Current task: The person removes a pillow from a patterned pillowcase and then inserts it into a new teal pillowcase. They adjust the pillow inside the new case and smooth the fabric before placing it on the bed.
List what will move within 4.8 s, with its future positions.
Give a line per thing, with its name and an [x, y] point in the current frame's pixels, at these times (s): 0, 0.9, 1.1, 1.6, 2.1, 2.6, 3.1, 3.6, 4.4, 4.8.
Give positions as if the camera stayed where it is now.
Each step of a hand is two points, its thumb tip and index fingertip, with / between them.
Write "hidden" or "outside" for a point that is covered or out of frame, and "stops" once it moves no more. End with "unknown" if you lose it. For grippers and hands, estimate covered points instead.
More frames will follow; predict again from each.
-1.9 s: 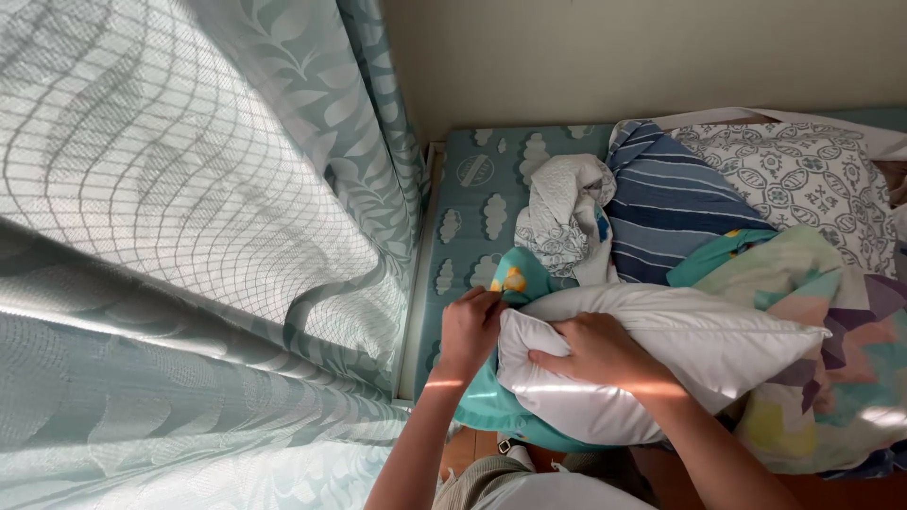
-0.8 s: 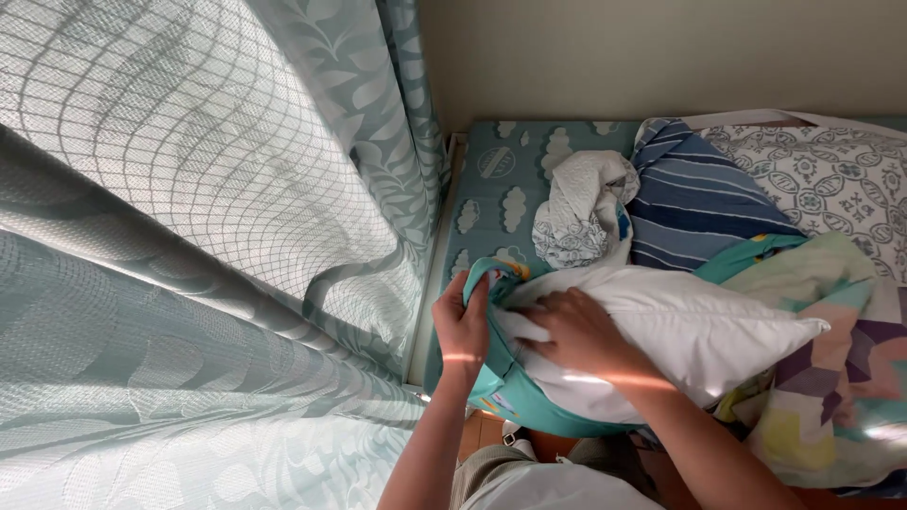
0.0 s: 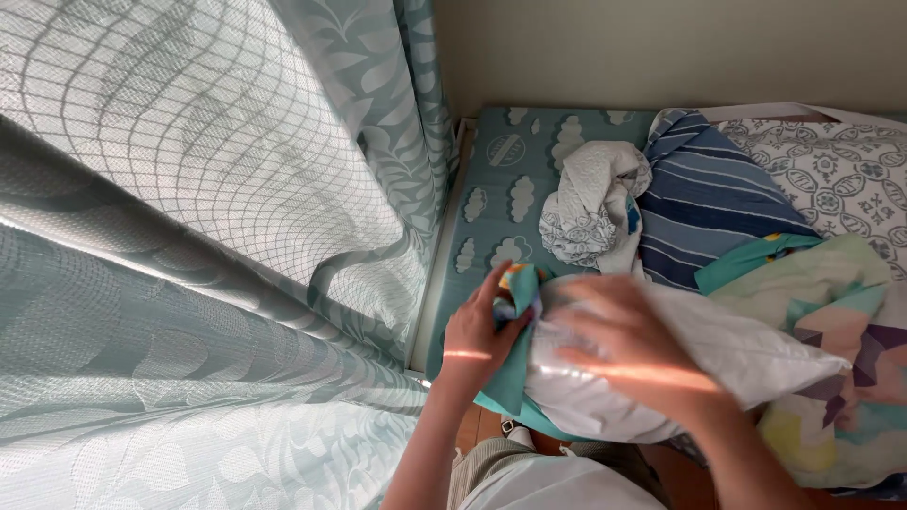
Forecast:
white pillow: [659, 357] [574, 373] [575, 371] [574, 382] [562, 362] [565, 361] [554, 361] [557, 358] [569, 361] [560, 366]
teal floral pillowcase: [510, 354] [427, 335] [444, 326] [451, 338] [491, 283] [502, 290] [490, 290] [501, 284] [508, 279] [512, 279]
left hand: [526, 314]/[503, 258] [475, 289]/[476, 291] [500, 291]/[501, 292] [510, 298]/[520, 283] [612, 339]/[593, 301] [620, 361]/[551, 295] [615, 360]/[535, 303] [589, 332]/[527, 294] [539, 273]/[547, 270] [529, 280]/[540, 281]
right hand: [565, 357]/[564, 312] [589, 356]/[576, 347] [570, 360]/[563, 350] [540, 314]/[543, 304] [571, 259]/[565, 247] [580, 260]/[572, 242] [574, 279]/[576, 280] [593, 251]/[596, 259] [630, 246]/[624, 242] [636, 385]/[644, 334]

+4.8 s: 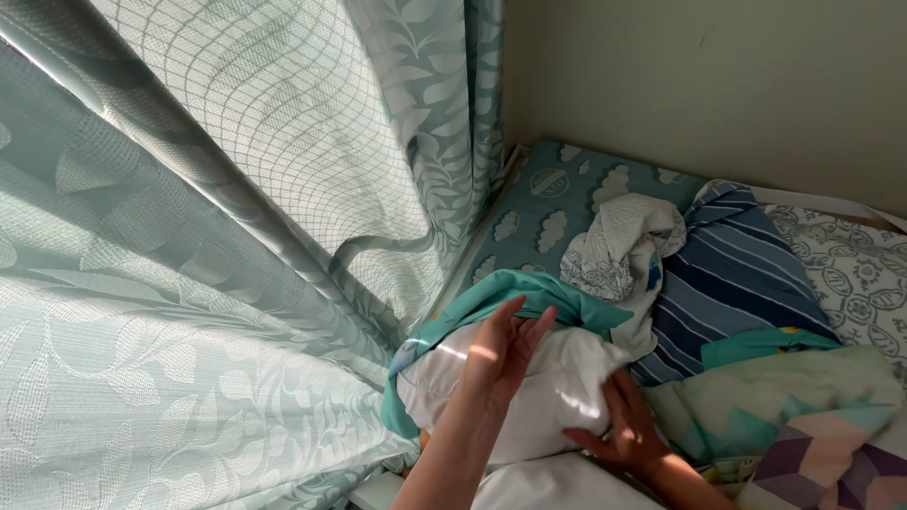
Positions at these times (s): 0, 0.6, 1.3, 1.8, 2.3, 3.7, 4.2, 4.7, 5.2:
white pillow: [524, 385] [491, 338] [499, 311] [547, 302] [589, 295] hidden hidden hidden hidden
teal floral pillowcase: [503, 293] [519, 267] [517, 253] [528, 270] [525, 262] [553, 271] [534, 272] [506, 250] [591, 303]
left hand: [518, 299]/[528, 303] [539, 311]/[546, 294] [511, 306]/[512, 284] [544, 342]/[544, 312] [501, 331]/[510, 338] [545, 348]/[544, 332] [522, 362]/[476, 344] [483, 315]/[490, 290] [452, 335]/[454, 330]
right hand: [591, 426]/[612, 381] [551, 320]/[563, 284] [504, 335]/[509, 287] [526, 295]/[530, 266] [618, 259]/[611, 264] [597, 354]/[603, 335] [614, 275]/[637, 247] [571, 322]/[569, 313] [525, 402]/[524, 392]

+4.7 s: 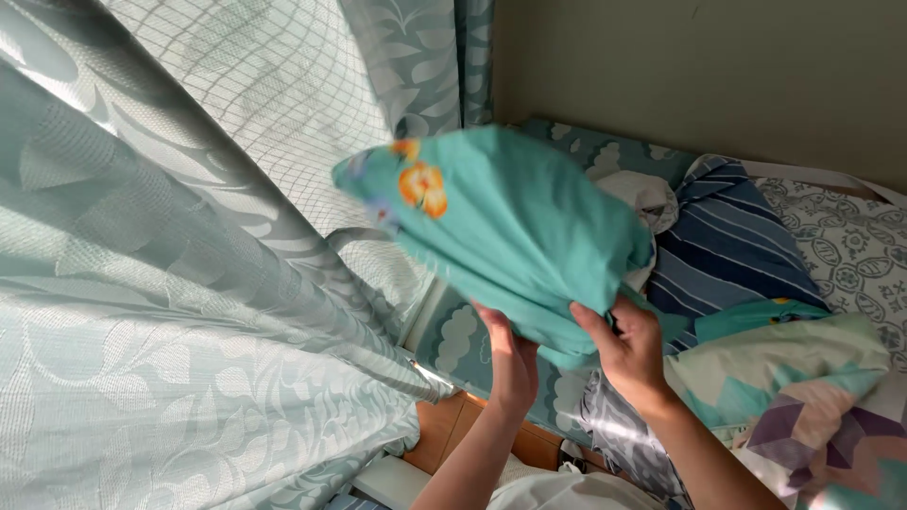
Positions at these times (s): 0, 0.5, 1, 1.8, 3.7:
teal floral pillowcase: [503, 241] [589, 290] [589, 290] [589, 290] [551, 336]
left hand: [485, 308]/[490, 282] [452, 329]/[454, 324] [553, 295]/[549, 276] [533, 282]/[526, 261] [560, 440]/[489, 433]
right hand: [575, 311]/[572, 302] [530, 392]/[528, 383] [561, 290]/[566, 270] [550, 283]/[557, 261] [647, 301]/[623, 275]

